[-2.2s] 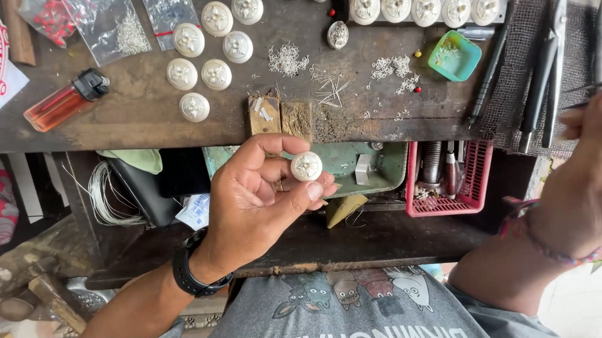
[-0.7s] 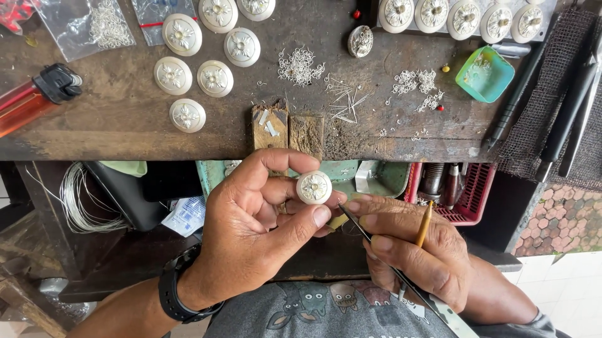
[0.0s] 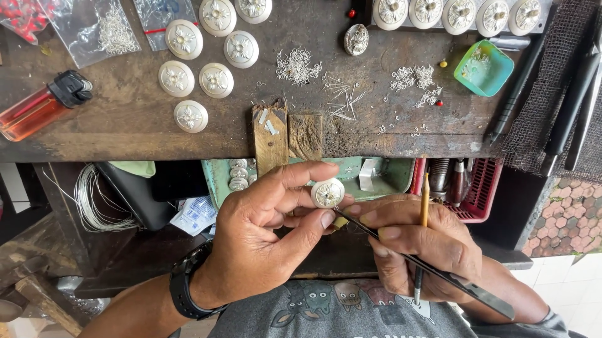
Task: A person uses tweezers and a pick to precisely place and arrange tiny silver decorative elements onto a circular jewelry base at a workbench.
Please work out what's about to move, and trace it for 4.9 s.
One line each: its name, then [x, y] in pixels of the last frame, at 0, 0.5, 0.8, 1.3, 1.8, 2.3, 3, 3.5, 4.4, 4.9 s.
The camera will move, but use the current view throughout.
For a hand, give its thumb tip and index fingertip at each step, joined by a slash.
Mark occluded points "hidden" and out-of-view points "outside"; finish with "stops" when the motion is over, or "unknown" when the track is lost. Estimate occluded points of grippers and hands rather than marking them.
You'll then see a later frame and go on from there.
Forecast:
long black tweezers: [423, 264] [420, 261] [420, 260] [418, 258] [419, 260] [423, 258] [422, 256] [421, 260] [429, 250] [424, 251]

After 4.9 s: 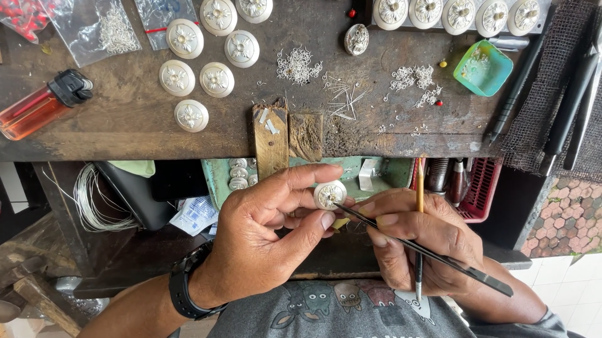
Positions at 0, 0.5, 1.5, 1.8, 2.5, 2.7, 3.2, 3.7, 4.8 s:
right hand: [383, 236]/[383, 224] [382, 238]/[382, 225] [391, 235]/[391, 224] [386, 236]/[385, 226] [388, 236]/[387, 224] [387, 235]/[396, 219] [388, 235]/[395, 220] [387, 235]/[389, 226] [385, 245]/[390, 228]

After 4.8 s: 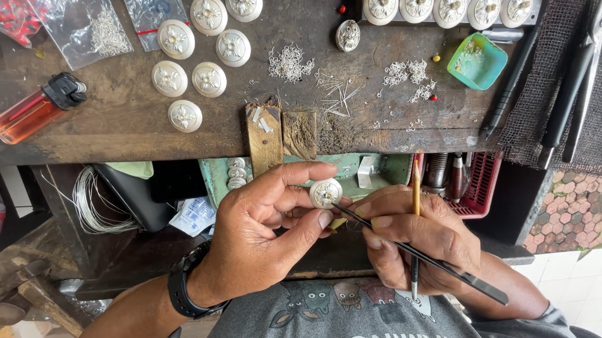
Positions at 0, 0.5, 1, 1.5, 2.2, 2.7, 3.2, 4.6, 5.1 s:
long black tweezers: [420, 253] [418, 250] [422, 249] [412, 266] [410, 265] [415, 261] [412, 257] stops

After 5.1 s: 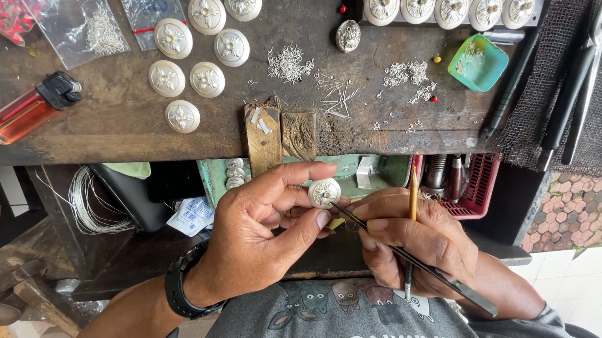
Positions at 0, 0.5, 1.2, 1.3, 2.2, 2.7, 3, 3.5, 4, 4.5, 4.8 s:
round domed silver jewelry base: [325, 192] [325, 194] [324, 220] [323, 225] [327, 229] [328, 197] [327, 187] stops
long black tweezers: [414, 259] [431, 258] [505, 262] [505, 277] [478, 269] [433, 205] [434, 207] [420, 214] [416, 216] [416, 215] [420, 212]
thin wooden-handled pick brush: [411, 232] [426, 232] [502, 265] [502, 277] [474, 271] [430, 207] [429, 203] [417, 204] [413, 206] [413, 205] [416, 202]
left hand: [325, 218]/[331, 172] [325, 218]/[333, 173] [333, 245]/[339, 200] [333, 248]/[337, 202] [343, 256]/[340, 204] [338, 220]/[333, 175] [339, 210]/[328, 167] [337, 207]/[323, 162] stops
right hand: [372, 246]/[375, 226] [386, 238]/[393, 226] [460, 250]/[482, 237] [455, 265]/[477, 250] [437, 270]/[434, 244] [407, 214]/[404, 188] [405, 213]/[409, 189] [389, 221]/[396, 194] [383, 221]/[390, 197] [383, 220]/[390, 196] [387, 217]/[398, 193]

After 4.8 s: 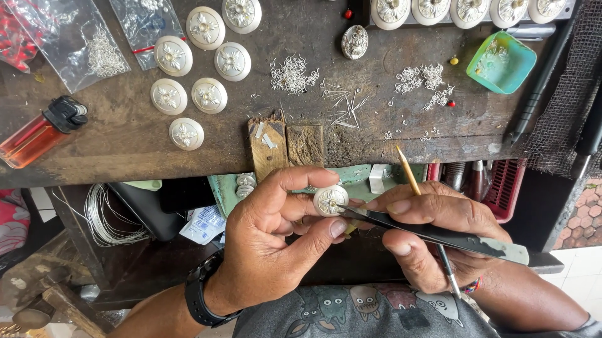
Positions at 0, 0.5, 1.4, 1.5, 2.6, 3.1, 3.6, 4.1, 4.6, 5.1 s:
long black tweezers: [433, 232] [431, 230] [434, 230] [437, 233] [423, 245] [421, 244] [418, 246] [415, 249] [435, 249] [442, 261]
thin wooden-handled pick brush: [429, 221] [427, 221] [430, 221] [432, 222] [421, 232] [420, 231] [418, 233] [417, 234] [440, 235] [443, 243]
left hand: [341, 226]/[331, 181] [341, 226]/[331, 181] [343, 229]/[332, 183] [343, 231]/[333, 183] [331, 226]/[331, 189] [329, 225]/[332, 187] [328, 225]/[331, 189] [329, 224]/[332, 189] [332, 226]/[332, 185] [335, 228]/[331, 183]
right hand: [397, 237]/[409, 210] [397, 236]/[407, 209] [400, 238]/[412, 209] [404, 241]/[411, 208] [386, 246]/[388, 218] [386, 245]/[387, 217] [381, 243]/[384, 222] [380, 242]/[386, 226] [410, 254]/[412, 219] [399, 248]/[407, 225]

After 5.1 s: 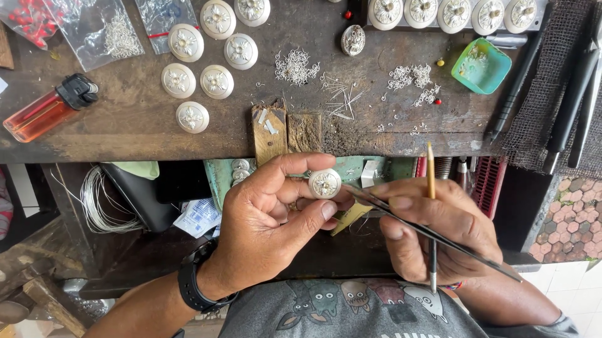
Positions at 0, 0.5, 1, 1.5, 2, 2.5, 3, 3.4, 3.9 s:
round domed silver jewelry base: [325, 183] [328, 185] [328, 185] [326, 185] [317, 193] [320, 197] [319, 195] [310, 194] [306, 192]
long black tweezers: [431, 233] [421, 244] [417, 242] [426, 244] [423, 259] [430, 220] [426, 200] [429, 219] [416, 263]
thin wooden-handled pick brush: [432, 217] [417, 226] [414, 225] [424, 226] [419, 242] [424, 220] [424, 211] [421, 220] [411, 240]
left hand: [334, 204]/[331, 163] [336, 207]/[334, 165] [337, 206]/[334, 165] [336, 207]/[333, 165] [333, 214]/[317, 175] [337, 219]/[319, 179] [333, 219]/[318, 176] [326, 216]/[310, 175] [323, 213]/[307, 173]
right hand: [392, 223]/[400, 201] [382, 231]/[389, 214] [375, 226]/[382, 214] [387, 231]/[395, 214] [381, 246]/[389, 230] [391, 223]/[400, 206] [394, 213]/[400, 196] [392, 222]/[398, 216] [383, 259]/[379, 239]

